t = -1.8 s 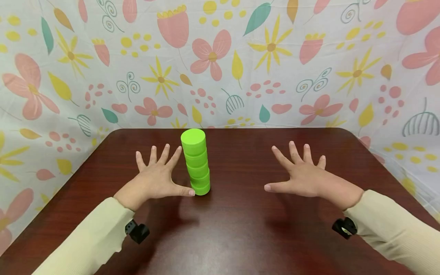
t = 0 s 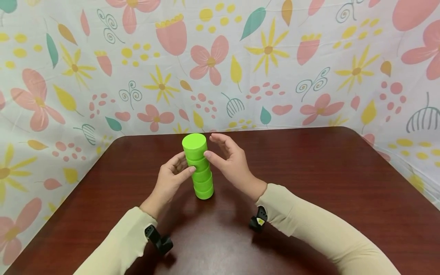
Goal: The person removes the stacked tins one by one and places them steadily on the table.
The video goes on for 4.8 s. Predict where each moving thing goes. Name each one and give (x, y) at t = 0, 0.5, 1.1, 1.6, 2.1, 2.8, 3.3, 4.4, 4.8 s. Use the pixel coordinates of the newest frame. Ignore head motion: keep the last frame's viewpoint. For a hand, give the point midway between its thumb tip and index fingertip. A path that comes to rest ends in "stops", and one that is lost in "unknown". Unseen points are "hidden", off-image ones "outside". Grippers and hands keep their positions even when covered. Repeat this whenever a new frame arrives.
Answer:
round green tin: (195, 146) (195, 146) (195, 146) (194, 146) (195, 145) (196, 144) (208, 142) (226, 158) (231, 165)
right hand: (216, 145) (210, 142) (207, 142) (205, 143) (205, 143) (205, 141) (217, 141) (235, 156) (239, 163)

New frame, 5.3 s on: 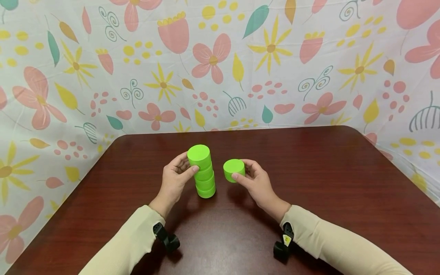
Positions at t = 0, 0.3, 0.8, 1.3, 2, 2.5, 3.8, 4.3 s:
round green tin: (234, 170) (235, 174) (235, 179) (234, 182) (234, 184) (235, 186) stops
right hand: (243, 168) (244, 173) (242, 177) (241, 179) (241, 183) (244, 186) (247, 187) (246, 178)

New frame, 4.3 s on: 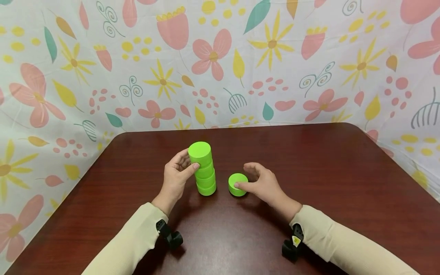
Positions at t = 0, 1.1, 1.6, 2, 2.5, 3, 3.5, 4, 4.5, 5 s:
round green tin: (200, 154) (200, 154) (200, 154) (200, 154) (200, 154) (200, 154) (201, 153) (204, 148) (213, 147) (226, 149)
left hand: (204, 157) (203, 165) (205, 167) (206, 167) stops
right hand: (247, 175) (216, 152) (212, 152) (209, 152) (209, 152) (209, 152) (209, 152) (213, 147) (221, 145) (235, 148)

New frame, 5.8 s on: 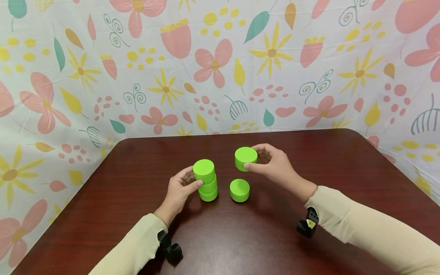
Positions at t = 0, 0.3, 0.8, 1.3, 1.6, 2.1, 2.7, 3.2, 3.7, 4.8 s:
round green tin: (246, 159) (251, 163) (256, 172) (260, 179) (262, 181) (263, 185) (264, 188) stops
right hand: (255, 159) (260, 163) (265, 173) (269, 180) (270, 182) (272, 186) (273, 188) stops

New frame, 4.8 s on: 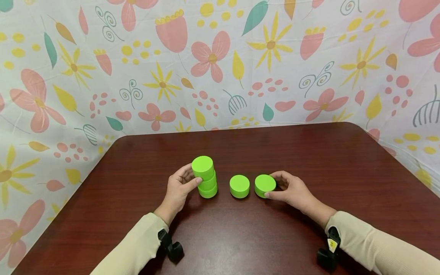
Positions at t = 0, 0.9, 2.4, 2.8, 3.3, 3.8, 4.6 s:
right hand: (274, 187) (275, 175) (237, 161) (227, 163) (219, 165) (215, 165) (212, 166)

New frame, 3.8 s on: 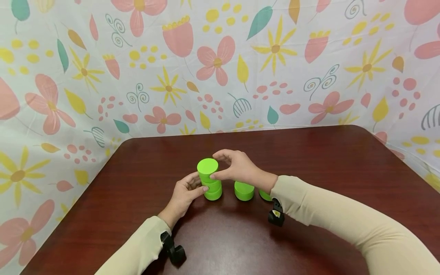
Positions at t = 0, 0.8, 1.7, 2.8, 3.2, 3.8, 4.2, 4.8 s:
round green tin: (208, 170) (208, 170) (209, 170) (219, 162) (227, 162) (238, 162) (252, 164) (263, 164)
right hand: (219, 167) (217, 168) (217, 168) (227, 161) (235, 161) (247, 160) (261, 162) (273, 163)

